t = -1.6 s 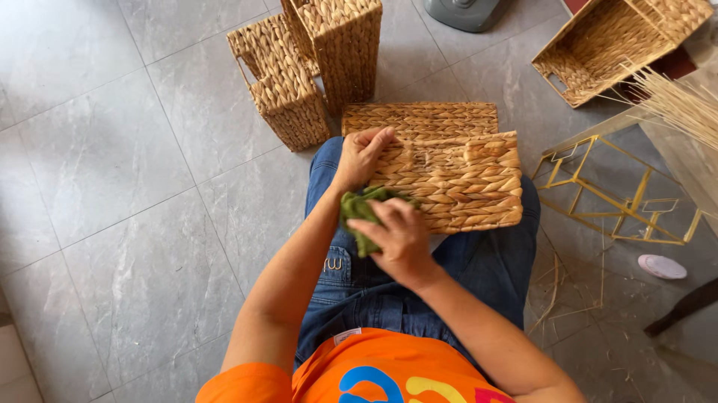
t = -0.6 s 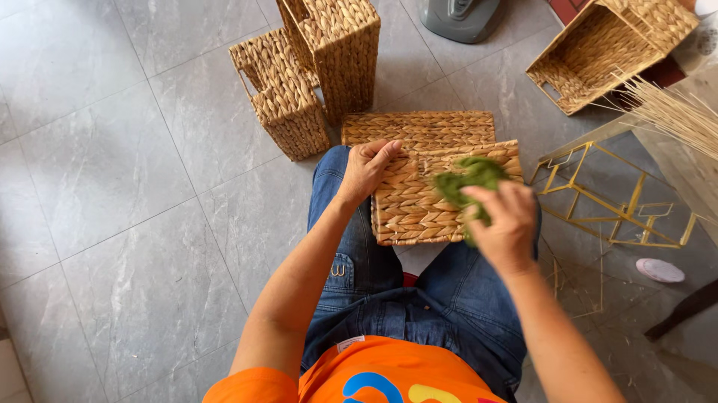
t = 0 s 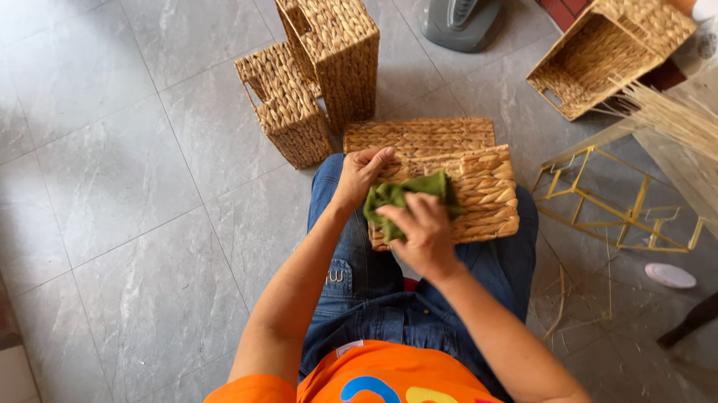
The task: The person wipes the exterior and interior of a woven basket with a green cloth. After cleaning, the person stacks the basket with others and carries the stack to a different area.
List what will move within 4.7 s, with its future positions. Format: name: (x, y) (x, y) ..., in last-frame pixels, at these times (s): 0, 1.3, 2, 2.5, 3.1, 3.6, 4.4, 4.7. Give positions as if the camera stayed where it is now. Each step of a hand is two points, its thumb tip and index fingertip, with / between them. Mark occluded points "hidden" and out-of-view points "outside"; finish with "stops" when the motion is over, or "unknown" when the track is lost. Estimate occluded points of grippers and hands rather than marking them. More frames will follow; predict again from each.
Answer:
rectangular woven basket: (442, 198) (448, 205) (487, 210) (467, 226) (466, 218) (456, 218) (468, 214) (470, 212)
green cloth: (406, 199) (516, 173) (656, 207) (607, 248) (370, 213) (541, 205) (547, 203) (558, 199)
left hand: (388, 150)/(394, 160) (489, 156)/(475, 162) (353, 131)/(361, 158) (347, 153)/(365, 175) (346, 152)/(355, 173) (359, 156)/(359, 175) (368, 145)/(374, 163) (366, 144)/(372, 162)
right hand: (393, 230)/(383, 208) (522, 178)/(531, 161) (648, 193)/(641, 184) (606, 224)/(604, 211) (351, 257)/(343, 228) (526, 227)/(535, 201) (552, 216)/(555, 194) (570, 209)/(578, 179)

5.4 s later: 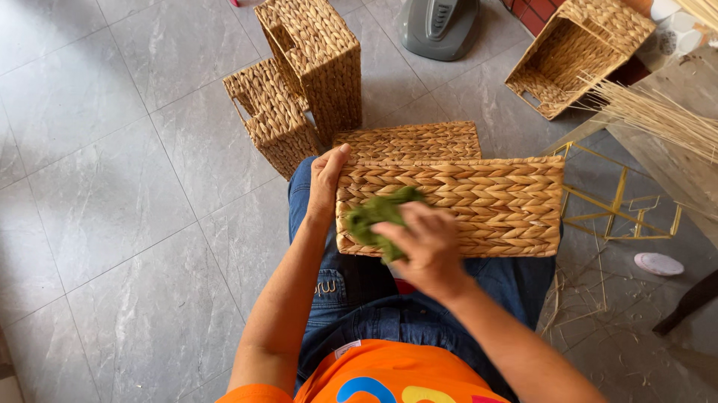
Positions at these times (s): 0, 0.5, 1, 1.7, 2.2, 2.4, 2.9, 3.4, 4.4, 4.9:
green cloth: (379, 219) (421, 219) (454, 225) (361, 208) (481, 184) (360, 205) (532, 190) (353, 231) (487, 211) (528, 231)
left hand: (343, 148)/(351, 165) (344, 148)/(351, 164) (343, 152)/(352, 167) (339, 152)/(344, 170) (341, 153)/(350, 168) (339, 152)/(344, 169) (341, 150)/(350, 167) (338, 152)/(346, 168) (355, 141)/(359, 153) (537, 161)/(515, 163)
right hand: (379, 245)/(378, 225) (415, 239)/(409, 225) (455, 237)/(450, 218) (365, 239)/(355, 210) (475, 204)/(478, 184) (356, 235)/(348, 209) (533, 202)/(538, 184) (352, 260)/(345, 236) (487, 221)/(489, 202) (531, 236)/(545, 218)

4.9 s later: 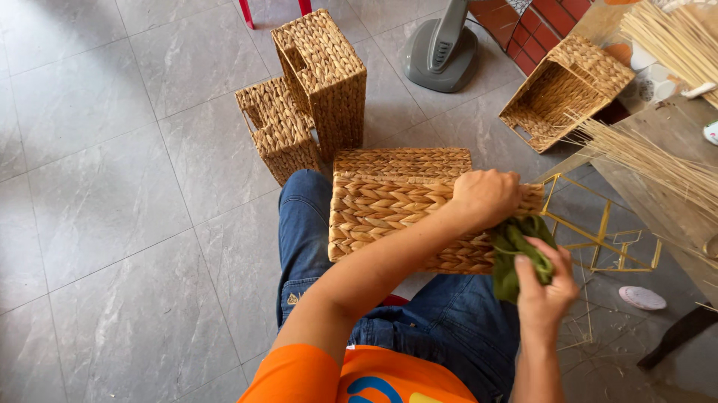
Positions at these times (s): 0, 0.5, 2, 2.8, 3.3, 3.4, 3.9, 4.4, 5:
rectangular woven basket: (432, 224) (461, 233) (441, 245) (438, 246) (436, 242) (439, 242) (439, 238) (438, 243) (433, 246)
green cloth: (519, 253) (612, 263) (449, 245) (474, 234) (443, 246) (455, 210) (360, 263) (444, 244) (486, 238)
left hand: (529, 187)/(509, 188) (470, 153)/(463, 180) (381, 181)/(383, 207) (380, 187)/(387, 207) (375, 181)/(385, 200) (375, 183)/(387, 200) (372, 180)/(380, 200) (369, 184)/(377, 202) (365, 192)/(368, 212)
right hand: (522, 258)/(536, 241) (620, 272)/(631, 252) (435, 262)/(434, 241) (461, 250)/(466, 231) (449, 252)/(445, 224) (445, 243)/(454, 208) (354, 303)/(341, 281) (430, 272)/(429, 250) (487, 257)/(491, 239)

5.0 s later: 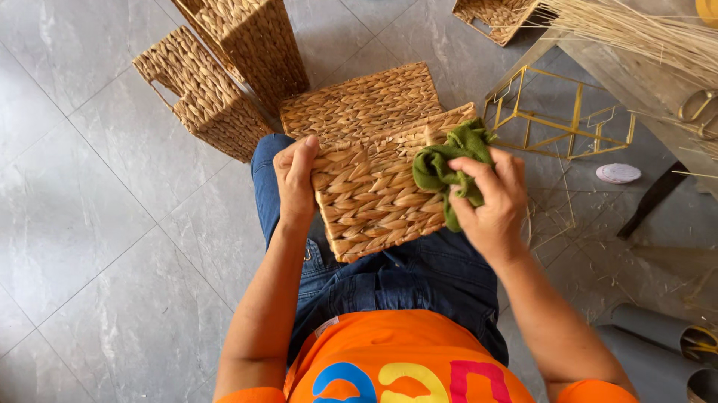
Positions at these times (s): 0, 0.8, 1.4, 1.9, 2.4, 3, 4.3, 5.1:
rectangular woven basket: (398, 185) (401, 181) (399, 177) (384, 187) (357, 177) (406, 163) (405, 170) (413, 152)
green cloth: (451, 163) (462, 149) (382, 190) (470, 164) (539, 150) (473, 167) (407, 132) (385, 169)
left hand: (310, 144)/(319, 166) (316, 135)/(329, 154) (310, 134)/(327, 152) (444, 120)/(419, 127) (319, 87)/(327, 113) (298, 100)/(309, 124) (276, 108)/(297, 128) (291, 88)/(313, 100)
right hand: (456, 183)/(456, 164) (469, 164)/(471, 145) (383, 215)/(373, 197) (477, 174)/(481, 156) (560, 148)/(567, 126) (478, 166)/(484, 150) (415, 154)/(411, 135) (385, 212)/(371, 195)

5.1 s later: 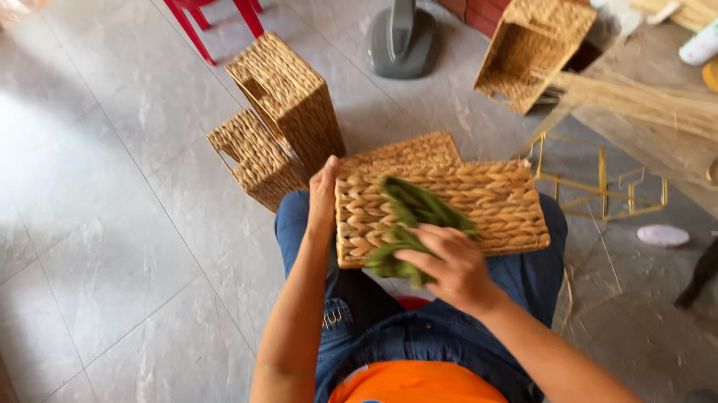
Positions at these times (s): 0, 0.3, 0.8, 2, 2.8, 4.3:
rectangular woven basket: (440, 213) (428, 210) (437, 208) (433, 204) (436, 201) (425, 200)
green cloth: (413, 227) (505, 220) (388, 223) (509, 211) (471, 207) (516, 199)
left hand: (332, 159)/(350, 168) (331, 157)/(347, 169) (330, 153)/(350, 165) (339, 151)/(356, 164) (341, 149)/(359, 160) (327, 168)/(337, 149)
right hand: (413, 268)/(400, 251) (503, 253)/(501, 230) (378, 260)/(366, 249) (509, 245)/(500, 221) (474, 242)/(460, 223) (517, 218)/(518, 183)

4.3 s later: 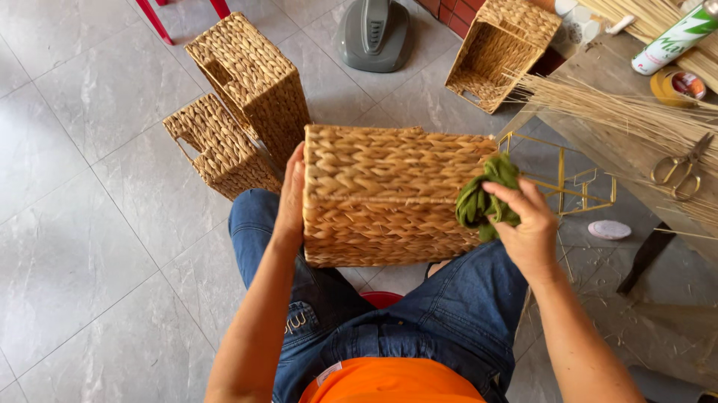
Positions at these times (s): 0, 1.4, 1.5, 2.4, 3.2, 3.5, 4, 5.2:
rectangular woven basket: (398, 196) (404, 211) (407, 211) (406, 210) (405, 210) (406, 206) (409, 209) (412, 204)
green cloth: (486, 197) (476, 188) (442, 197) (404, 236) (442, 253) (333, 243) (468, 238) (356, 183)
left hand: (298, 161)/(308, 141) (317, 136)/(330, 138) (317, 136)/(329, 138) (316, 134)/(329, 135) (317, 136)/(328, 138) (312, 138)/(324, 139) (314, 137)/(327, 138) (309, 132)/(326, 133)
right hand: (486, 215)/(488, 182) (472, 214)/(470, 188) (421, 226)/(413, 202) (395, 262)/(379, 242) (426, 283)/(413, 266) (333, 285)/(310, 276) (462, 253)/(452, 232) (341, 232)/(318, 200)

